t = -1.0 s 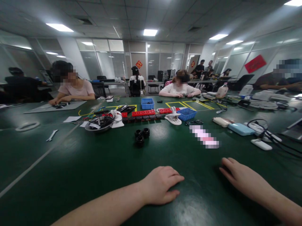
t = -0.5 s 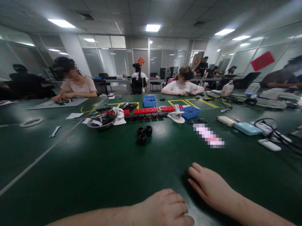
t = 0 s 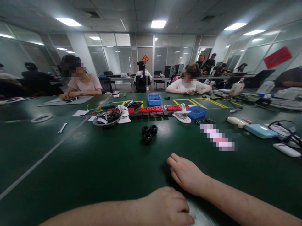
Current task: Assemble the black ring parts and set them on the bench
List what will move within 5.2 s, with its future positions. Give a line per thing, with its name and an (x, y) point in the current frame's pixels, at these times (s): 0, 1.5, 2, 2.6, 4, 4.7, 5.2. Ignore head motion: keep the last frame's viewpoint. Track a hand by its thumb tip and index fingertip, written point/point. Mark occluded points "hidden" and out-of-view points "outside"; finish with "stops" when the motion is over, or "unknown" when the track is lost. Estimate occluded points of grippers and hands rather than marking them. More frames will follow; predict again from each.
black ring part: (170, 169) (157, 137) stops
black ring part: (145, 131) (145, 131) (145, 131) (145, 131) (147, 130) (131, 134) (123, 156)
left hand: outside/(191, 222) (186, 219)/(189, 214) (185, 222)/(189, 208) (184, 220)/(189, 204) (149, 129)/(149, 127) (135, 133)/(135, 131) (125, 153)/(129, 150)
right hand: (172, 168)/(170, 168) (155, 140)/(155, 132) (155, 140)/(156, 130) (157, 139)/(155, 131) (163, 128)/(164, 125) stops

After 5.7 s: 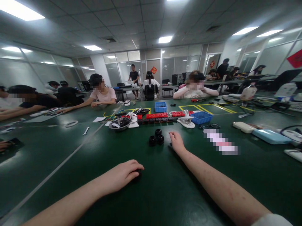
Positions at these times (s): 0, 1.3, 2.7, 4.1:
black ring part: (136, 175) (163, 183) (161, 179) (155, 179)
left hand: (139, 173)/(145, 170) (163, 188)/(174, 184) (162, 201)/(159, 157) (161, 195)/(163, 177)

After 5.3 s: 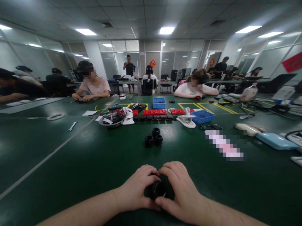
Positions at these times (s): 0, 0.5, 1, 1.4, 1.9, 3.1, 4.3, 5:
left hand: (160, 209)/(163, 185) (159, 210)/(164, 184) (157, 207)/(160, 190) (162, 208)/(164, 185) (158, 206)/(163, 186) (157, 200)/(161, 183) (157, 201)/(161, 182) (157, 199)/(160, 184)
right hand: (156, 200)/(157, 176) (163, 205)/(149, 194) (161, 219)/(157, 220) (152, 210)/(155, 178) (162, 207)/(150, 191) (161, 198)/(150, 183) (157, 198)/(154, 184) (165, 212)/(158, 218)

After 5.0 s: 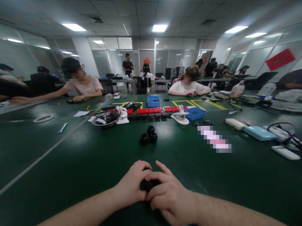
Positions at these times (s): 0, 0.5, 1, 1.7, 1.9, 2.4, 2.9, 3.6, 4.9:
black ring part: (150, 185) (154, 184) (149, 188) (148, 186) (150, 184) (154, 184) (151, 185) (153, 185) (159, 188)
left hand: (152, 194)/(156, 179) (154, 197)/(157, 176) (154, 197)/(158, 177) (153, 197)/(156, 182) (155, 200)/(156, 181) (154, 200)/(157, 177) (153, 201)/(157, 178) (149, 187)/(162, 167) (154, 192)/(169, 195)
right hand: (159, 205)/(153, 211) (147, 201)/(148, 175) (157, 197)/(143, 187) (151, 213)/(153, 210) (158, 203)/(152, 195) (147, 202)/(148, 173) (152, 190)/(146, 180) (165, 197)/(150, 171) (156, 201)/(154, 186)

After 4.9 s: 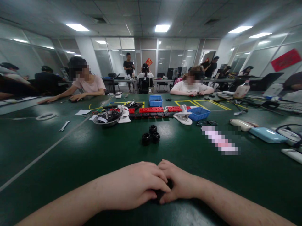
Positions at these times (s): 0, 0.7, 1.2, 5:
black ring part: (162, 191) (167, 185) (163, 187) (162, 185)
left hand: (157, 196)/(174, 200) (169, 191)/(158, 179) (161, 200)/(173, 191) (169, 196)/(153, 178)

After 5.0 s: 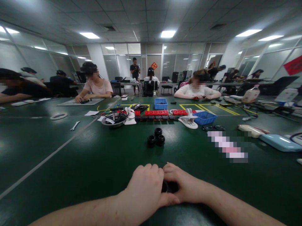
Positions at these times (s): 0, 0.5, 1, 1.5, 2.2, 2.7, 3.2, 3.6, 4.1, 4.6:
black ring part: (168, 187) (163, 191) (166, 188) (166, 188) (168, 190) (170, 187) (166, 192) (166, 190) (169, 187) (164, 190)
left hand: (175, 198)/(159, 180) (160, 197)/(180, 193) (167, 201)/(164, 184) (173, 207)/(173, 181) (168, 203)/(171, 188) (172, 193)/(164, 183) (170, 199)/(179, 193) (167, 202)/(175, 194) (174, 198)/(164, 181) (160, 198)/(172, 190)

